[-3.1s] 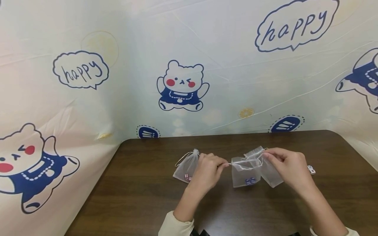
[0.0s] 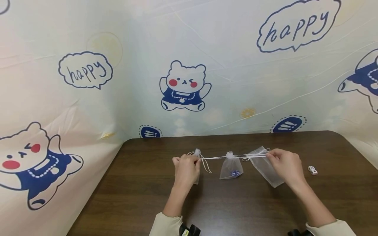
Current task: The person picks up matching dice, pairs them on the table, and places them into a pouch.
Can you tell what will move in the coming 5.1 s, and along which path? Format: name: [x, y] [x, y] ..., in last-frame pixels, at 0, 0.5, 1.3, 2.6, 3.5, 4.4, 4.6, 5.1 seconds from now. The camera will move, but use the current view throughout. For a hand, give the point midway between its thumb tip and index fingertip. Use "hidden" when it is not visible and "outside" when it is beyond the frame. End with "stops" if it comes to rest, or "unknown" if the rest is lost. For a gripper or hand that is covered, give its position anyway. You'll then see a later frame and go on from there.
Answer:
left hand: [195, 161] [198, 156] [208, 158] [275, 165] [276, 177] [276, 178] unknown
right hand: [263, 154] [252, 154] [245, 156] [296, 143] [305, 165] [303, 176] [295, 182] [286, 191]

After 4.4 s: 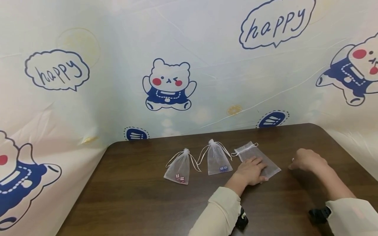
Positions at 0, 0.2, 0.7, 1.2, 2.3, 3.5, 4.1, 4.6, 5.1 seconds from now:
white die: [295, 160] [295, 160] [295, 160] [295, 160] [295, 160] [295, 160] [287, 167] [282, 182] [280, 187]
right hand: [287, 169] [281, 175] [272, 186] [271, 188] [288, 156] [295, 159] [283, 169] [278, 185] [277, 189]

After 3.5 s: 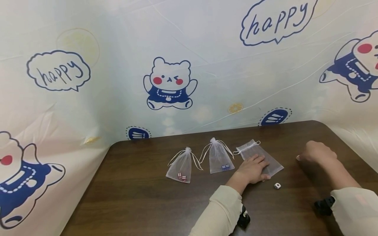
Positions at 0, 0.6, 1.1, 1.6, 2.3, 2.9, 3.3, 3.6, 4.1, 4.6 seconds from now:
sheer white drawstring pouch: [261, 158] [261, 158] [261, 158] [261, 158] [261, 158] [262, 155] [264, 142] [269, 150] [269, 155] [271, 155]
white die: [298, 158] [290, 166] [284, 180] [283, 185] stops
right hand: [298, 157] [286, 168] [280, 184] [279, 188] [278, 179] [273, 170] [276, 148] [275, 144] [270, 147] [275, 143]

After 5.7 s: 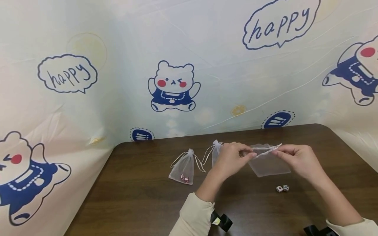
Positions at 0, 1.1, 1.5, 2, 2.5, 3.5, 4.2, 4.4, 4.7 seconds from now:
sheer white drawstring pouch: [268, 161] [260, 162] [260, 162] [260, 163] [260, 164] [254, 164] [254, 158] stops
white die: [286, 188] [286, 188] [286, 188] [284, 176] [280, 143] [244, 175] [245, 169] stops
left hand: [249, 154] [245, 154] [245, 154] [245, 155] [245, 156] [244, 155] [243, 150] stops
right hand: [268, 154] [283, 186] [282, 188] [281, 180] [275, 145] [263, 139] [272, 166] [274, 173] [275, 183]

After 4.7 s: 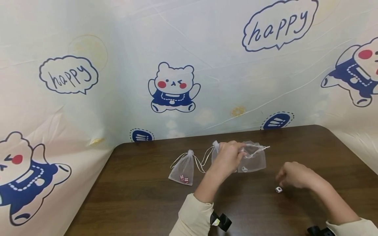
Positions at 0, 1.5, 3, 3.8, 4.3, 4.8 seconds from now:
white die: [279, 189] [275, 167] [262, 144] [250, 172] [249, 173] [257, 172]
white die: [244, 169] [244, 172] [246, 175] [244, 173] [244, 174] [252, 175]
left hand: [242, 150] [243, 154] [245, 156] [244, 155] [245, 155] [246, 158]
right hand: [274, 184] [270, 170] [261, 147] [261, 149] [262, 157] [265, 155]

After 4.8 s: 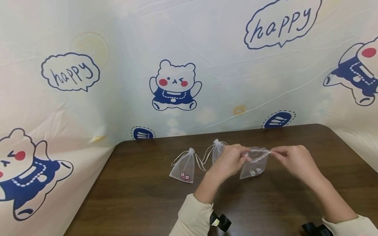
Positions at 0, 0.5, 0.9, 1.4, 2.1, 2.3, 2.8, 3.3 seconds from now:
sheer white drawstring pouch: [255, 163] [260, 164] [260, 161] [261, 161] [260, 160] [259, 155] [264, 159] [262, 159]
white die: [258, 170] [267, 171] [266, 170] [268, 173] [264, 172] [263, 165] [269, 170] [268, 170]
white die: [253, 173] [261, 175] [258, 171] [259, 173] [257, 170] [256, 163] [261, 169] [261, 169]
left hand: [247, 156] [246, 154] [241, 150] [236, 152] [233, 149] [231, 148] [228, 148] [228, 151]
right hand: [266, 154] [273, 149] [275, 148] [286, 143] [298, 140] [300, 141] [306, 140] [303, 142]

